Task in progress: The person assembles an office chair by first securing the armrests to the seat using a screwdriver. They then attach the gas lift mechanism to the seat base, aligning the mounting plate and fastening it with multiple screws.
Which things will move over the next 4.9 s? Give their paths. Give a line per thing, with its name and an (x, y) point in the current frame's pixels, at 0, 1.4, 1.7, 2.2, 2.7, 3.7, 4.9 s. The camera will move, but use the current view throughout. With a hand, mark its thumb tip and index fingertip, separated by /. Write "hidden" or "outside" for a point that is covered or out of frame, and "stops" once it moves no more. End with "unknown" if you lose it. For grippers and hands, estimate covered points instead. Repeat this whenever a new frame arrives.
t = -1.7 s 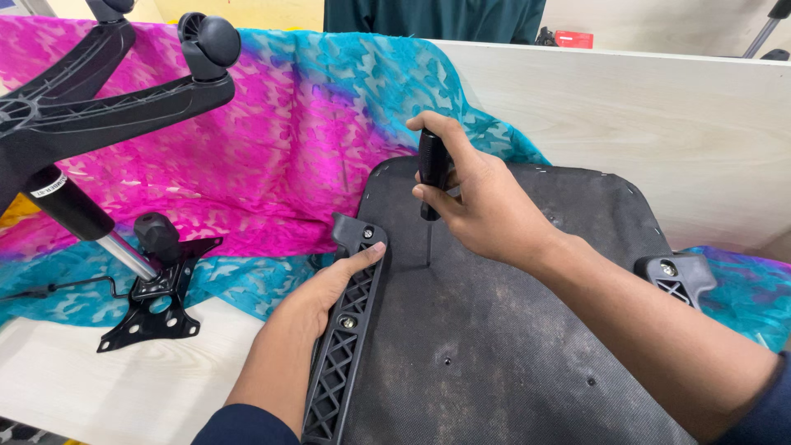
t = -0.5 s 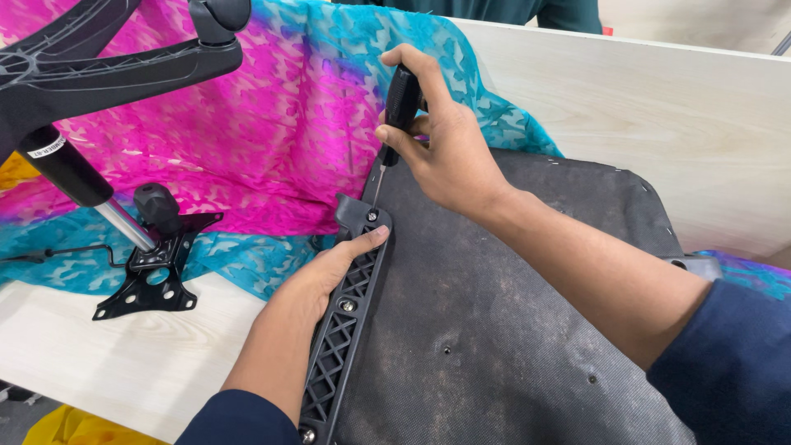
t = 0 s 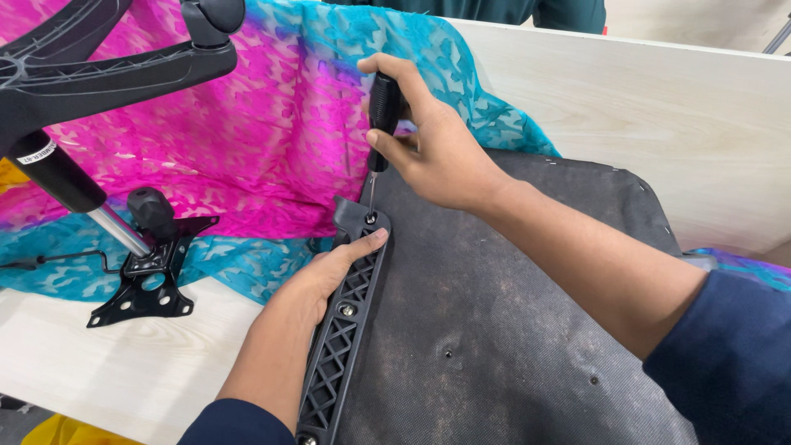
black-handled screwdriver: (379, 138) (355, 138) (354, 144) (350, 142) (338, 142) (366, 140) (383, 146)
right hand: (371, 136)/(368, 67) (323, 111)/(292, 63) (325, 126)/(294, 77) (338, 134)/(298, 80) (320, 123)/(271, 75) (346, 133)/(341, 88) (380, 142)/(372, 117)

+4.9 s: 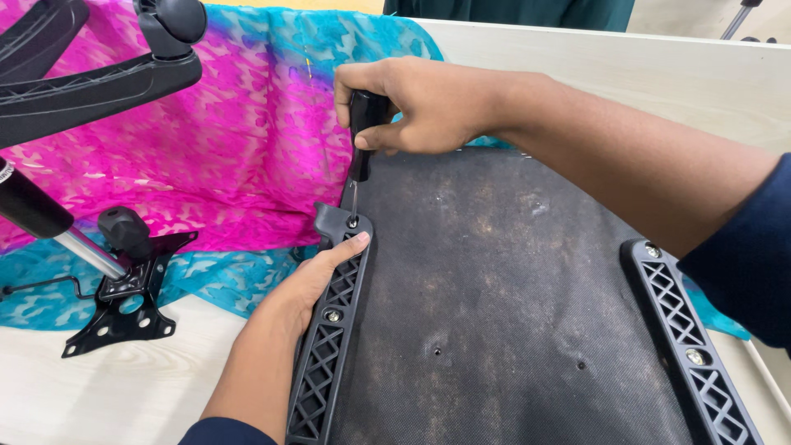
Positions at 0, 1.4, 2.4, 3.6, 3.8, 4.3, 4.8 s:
black-handled screwdriver: (362, 148) (369, 150) (366, 146) (344, 149) (343, 147) (358, 144) (350, 147)
right hand: (359, 145)/(349, 120) (350, 145)/(359, 118) (365, 135)/(353, 108) (326, 142)/(328, 109) (330, 144)/(304, 105) (342, 128)/(364, 108) (326, 141)/(332, 110)

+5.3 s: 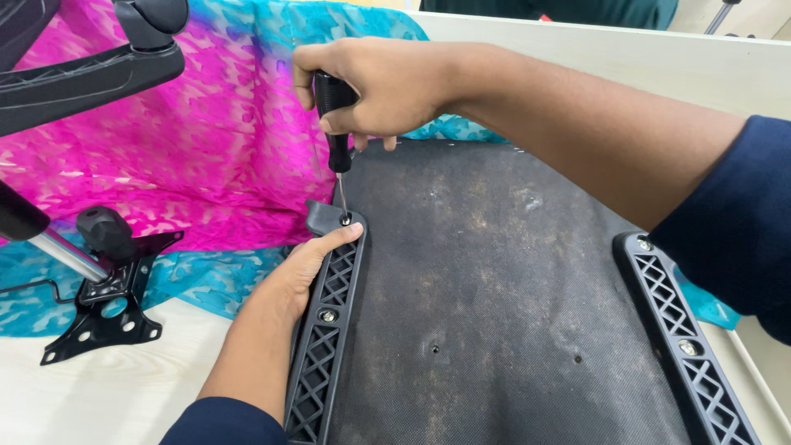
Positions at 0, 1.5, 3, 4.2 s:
black-handled screwdriver: (337, 141) (305, 147) (648, 290) (680, 299)
black chair seat with armrests: (502, 311) (511, 313) (498, 329) (498, 331)
left hand: (357, 229)/(363, 246) (361, 232)/(372, 261) (360, 343)/(343, 336) (335, 320)/(333, 342)
right hand: (330, 124)/(316, 100) (307, 162)/(287, 118) (637, 309)/(674, 331) (647, 338)/(692, 359)

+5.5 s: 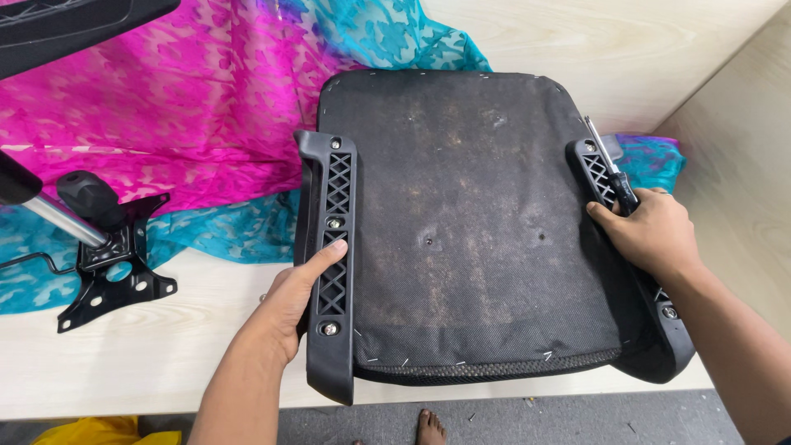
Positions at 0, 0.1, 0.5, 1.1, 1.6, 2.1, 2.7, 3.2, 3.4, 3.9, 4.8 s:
black-handled screwdriver: (619, 185) (618, 184) (619, 185) (614, 184) (531, 206) (448, 232) (391, 262) (349, 262) (339, 264) (255, 306) (294, 300)
black chair seat with armrests: (472, 220) (471, 219) (472, 220) (473, 220) (473, 220) (472, 221) (470, 221) (471, 225) (472, 225) (469, 222) (454, 227)
left hand: (342, 246)/(349, 270) (342, 245)/(348, 267) (345, 239)/(353, 256) (344, 238)/(354, 254) (344, 237)/(350, 255) (348, 243)/(357, 258) (347, 241)/(357, 255) (346, 243)/(361, 258) (347, 240)/(362, 257) (344, 241)/(359, 263) (336, 243)/(351, 257)
right hand: (591, 209)/(621, 224) (590, 208)/(621, 224) (590, 206)/(622, 224) (594, 207)/(625, 221) (528, 227)/(552, 226) (470, 256)/(462, 227) (387, 255)/(377, 160) (340, 253)/(329, 158) (326, 259)/(312, 164) (265, 291)/(179, 195) (267, 272)/(251, 241)

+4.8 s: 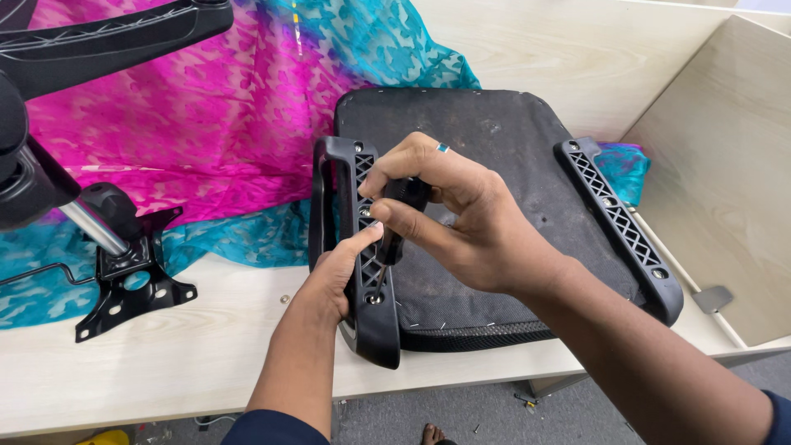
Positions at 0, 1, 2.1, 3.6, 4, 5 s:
black-handled screwdriver: (394, 235) (385, 227) (389, 238) (394, 150) (388, 146) (362, 137)
left hand: (377, 227)/(384, 243) (373, 228)/(383, 248) (379, 225)/(382, 245) (377, 214)/(380, 229) stops
right hand: (377, 212)/(361, 192) (357, 219)/(342, 188) (384, 225)/(409, 224) (394, 137)/(406, 134) (384, 130)/(397, 121) (342, 114)/(361, 114)

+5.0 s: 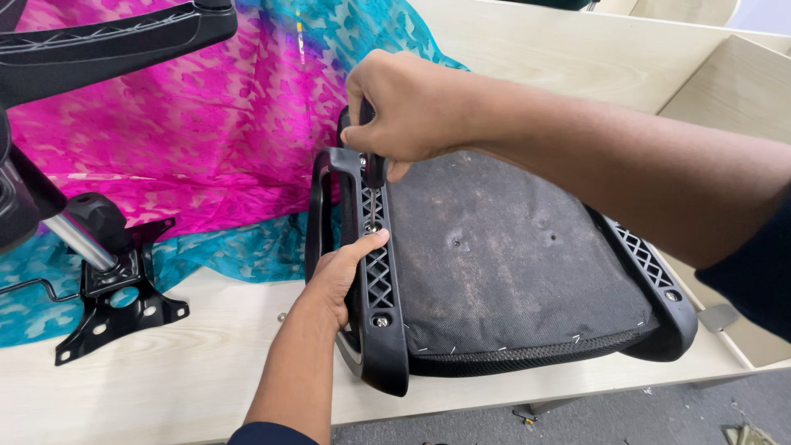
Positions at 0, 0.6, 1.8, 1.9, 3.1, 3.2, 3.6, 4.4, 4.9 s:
black-handled screwdriver: (373, 161) (384, 152) (402, 160) (400, 161) (403, 171) (409, 169) (446, 188) (446, 238) (423, 249)
black chair seat with armrests: (488, 229) (490, 229) (490, 230) (489, 230) (487, 230) (487, 230) (488, 225) (507, 228) (514, 227)
left hand: (385, 236)/(386, 248) (383, 236)/(386, 251) (383, 236)/(385, 254) (382, 235)/(385, 253) (382, 235)/(383, 254) (383, 236)/(383, 253) (418, 267)/(332, 245) (408, 267)/(368, 284) (412, 278)/(342, 282)
right hand: (352, 136)/(372, 136) (383, 143)/(376, 131) (421, 158)/(416, 137) (421, 164)/(417, 138) (398, 169)/(432, 171) (400, 163)/(435, 172) (443, 179)/(482, 203) (461, 239)/(453, 249) (426, 280)/(430, 244)

